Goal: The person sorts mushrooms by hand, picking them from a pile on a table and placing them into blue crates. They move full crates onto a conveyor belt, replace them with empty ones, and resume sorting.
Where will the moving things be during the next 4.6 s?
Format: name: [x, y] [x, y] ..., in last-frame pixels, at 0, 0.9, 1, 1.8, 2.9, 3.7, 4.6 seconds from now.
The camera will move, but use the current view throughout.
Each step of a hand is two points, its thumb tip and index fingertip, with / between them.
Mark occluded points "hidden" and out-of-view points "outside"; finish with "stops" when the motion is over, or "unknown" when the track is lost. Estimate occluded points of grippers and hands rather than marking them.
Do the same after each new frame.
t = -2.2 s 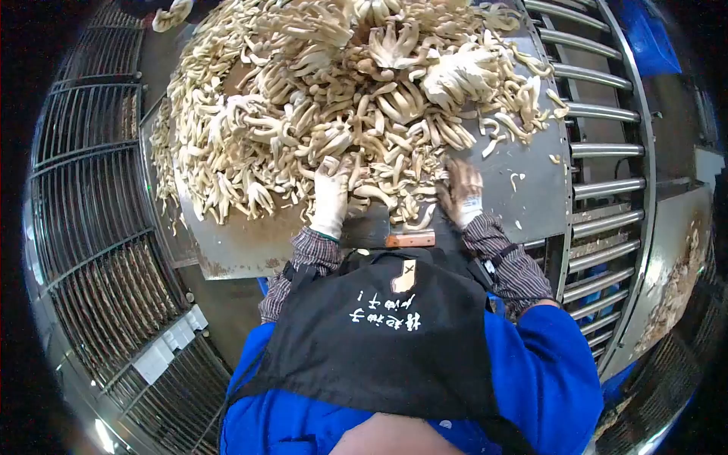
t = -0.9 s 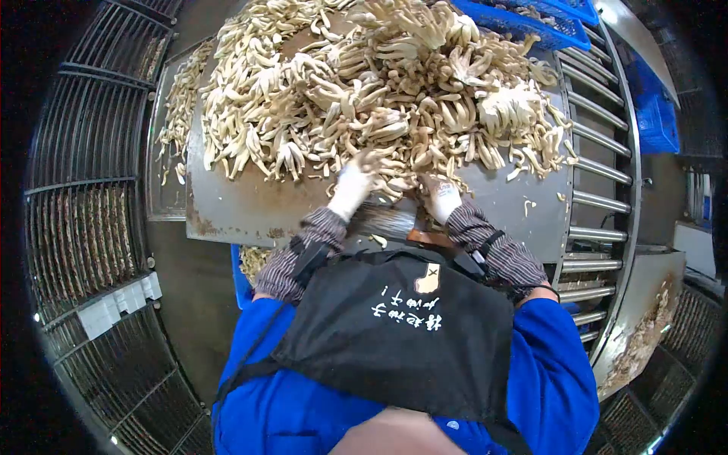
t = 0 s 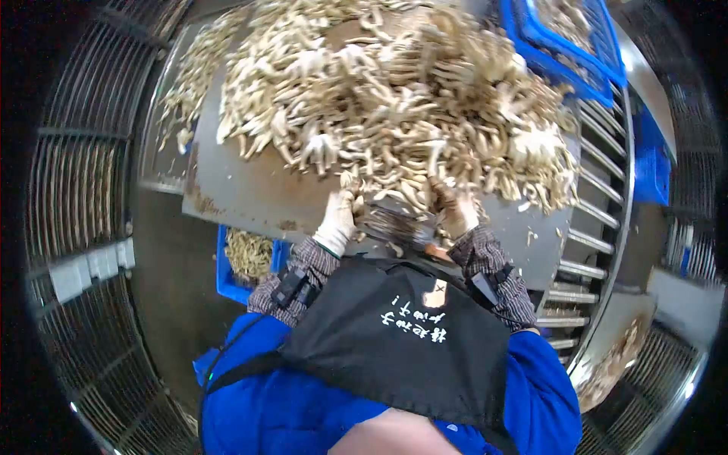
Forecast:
handful of small mushroom scraps: [438, 196] [215, 251] [214, 243] hidden hidden hidden hidden
left hand: [356, 184]/[357, 198] [192, 281]/[198, 283] [206, 265]/[194, 269] [285, 151]/[285, 146] [269, 136]/[278, 137] [258, 121]/[254, 125] [304, 149]/[307, 130]
right hand: [433, 182]/[428, 183] [204, 257]/[213, 249] [224, 235]/[226, 216] [300, 152]/[309, 136] [291, 142]/[303, 126] [302, 149]/[310, 125] [371, 125]/[376, 113]

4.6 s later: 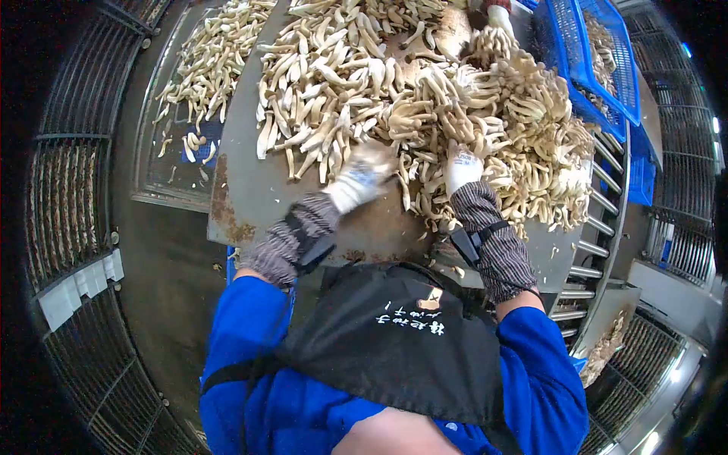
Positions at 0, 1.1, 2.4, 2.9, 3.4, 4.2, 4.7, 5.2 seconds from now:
blue plastic crate of mushrooms: hidden [603, 339] [631, 268] [623, 292] [612, 316] [606, 286] [599, 232] [577, 196]
small mushroom pieces: hidden hidden hidden hidden hidden [423, 220] [382, 230] [267, 293]
left hand: [390, 182]/[396, 160] [443, 177]/[440, 160] [468, 145]/[463, 140] unknown
right hand: [451, 158]/[454, 144] [481, 160]/[489, 155] [595, 277]/[598, 276] unknown

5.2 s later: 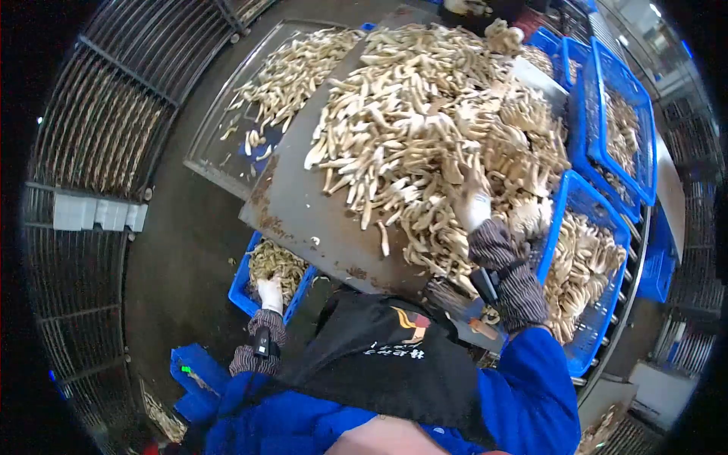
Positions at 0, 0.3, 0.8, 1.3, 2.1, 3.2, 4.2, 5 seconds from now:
small mushroom pieces: [271, 279] [249, 268] hidden hidden hidden hidden hidden hidden
small pale mushroom cluster: hidden [411, 148] [389, 184] [380, 190] [368, 187] [253, 251] hidden hidden
left hand: [279, 275]/[276, 270] [255, 270]/[241, 265] [388, 198]/[383, 181] [374, 193]/[377, 180] [377, 192]/[378, 178] [258, 249]/[256, 249] [382, 180]/[392, 178] [373, 175]/[380, 170]
right hand: [451, 186]/[464, 166] [401, 158]/[398, 146] [401, 186]/[404, 169] [383, 194]/[387, 182] [382, 195]/[385, 183] [415, 164]/[401, 145] [408, 191]/[415, 181] [391, 195]/[403, 181]

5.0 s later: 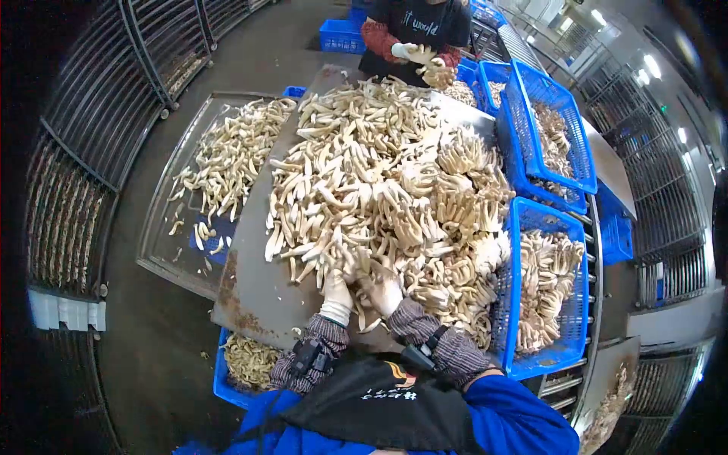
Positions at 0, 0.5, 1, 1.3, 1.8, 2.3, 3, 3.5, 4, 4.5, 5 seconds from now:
white-stemmed mushroom cluster: hidden hidden hidden hidden hidden hidden hidden [393, 171] [375, 234] [359, 243] [334, 242]
left hand: [341, 260]/[345, 251] [348, 263]/[346, 251] [347, 268]/[347, 262] [342, 261]/[340, 257] [348, 264]/[347, 255] [349, 265]/[346, 256] [329, 255]/[322, 240] [349, 221]/[348, 217] [377, 244]/[371, 219] [357, 250]/[356, 232] [339, 239]/[337, 231]
right hand: [363, 274]/[370, 257] [371, 266]/[372, 259] [367, 272]/[370, 260] [368, 265]/[368, 260] [371, 266]/[370, 262] [374, 253]/[369, 256] [357, 196]/[368, 185] [385, 195]/[391, 170] [384, 234]/[388, 222] [371, 255]/[372, 233] [360, 234]/[368, 221]

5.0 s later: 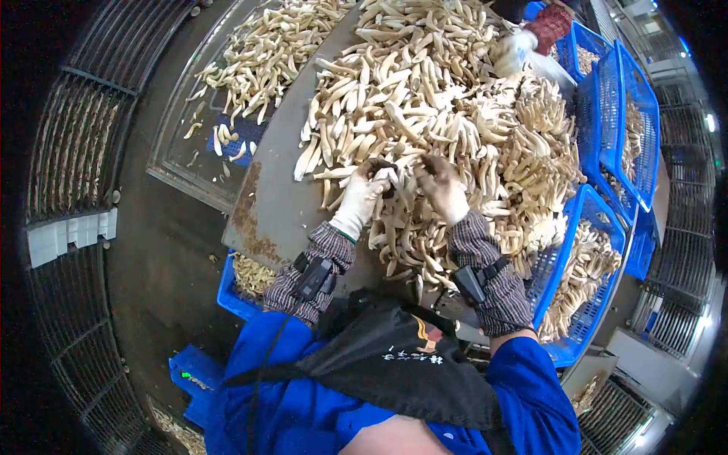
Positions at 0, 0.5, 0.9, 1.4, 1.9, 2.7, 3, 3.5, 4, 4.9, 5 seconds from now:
left hand: [393, 175]/[391, 163] [404, 156]/[391, 137] [320, 182]/[322, 177] [280, 257]/[249, 246] [443, 212]/[431, 182] [423, 210]/[412, 186] [410, 199]/[410, 186] [422, 206]/[413, 182] [404, 212]/[414, 198] [398, 165]/[406, 168] [389, 164]/[402, 165]
right hand: [420, 173]/[430, 158] [474, 137]/[477, 126] [448, 150]/[443, 126] [483, 146]/[482, 135] [462, 208]/[467, 193] [430, 227]/[446, 199] [434, 214]/[450, 198] [447, 211]/[444, 196] [441, 206]/[439, 207] [419, 182]/[424, 165] [423, 184]/[424, 173]

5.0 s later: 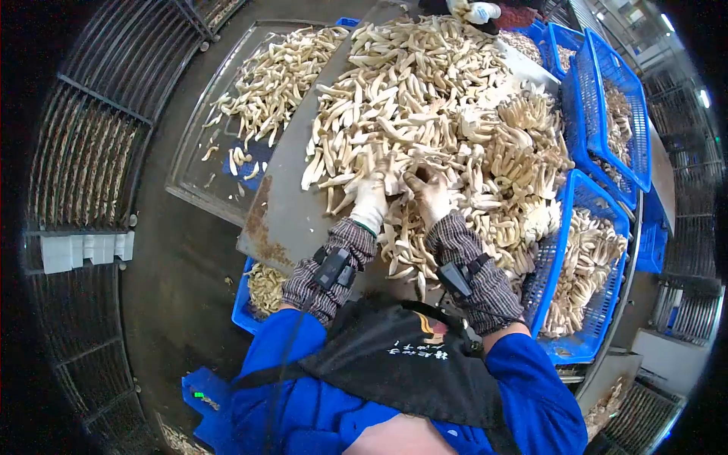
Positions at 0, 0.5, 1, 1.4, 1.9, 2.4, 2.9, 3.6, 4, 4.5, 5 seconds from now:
left hand: [380, 165]/[392, 166] [397, 173]/[402, 172] [392, 163]/[390, 155] [368, 177]/[354, 172] [386, 178]/[377, 164] [401, 173]/[399, 155] [403, 185]/[407, 179] [404, 186]/[409, 182] [373, 169]/[378, 162] [367, 164]/[369, 163] [367, 160]/[363, 153]
right hand: [408, 176]/[411, 169] [410, 184]/[413, 164] [433, 151]/[431, 153] [404, 198]/[392, 181] [445, 146]/[464, 132] [426, 167]/[434, 148] [444, 174]/[450, 169] [426, 179]/[427, 162] [455, 173]/[471, 160] [432, 220]/[434, 198] [443, 201]/[449, 194]

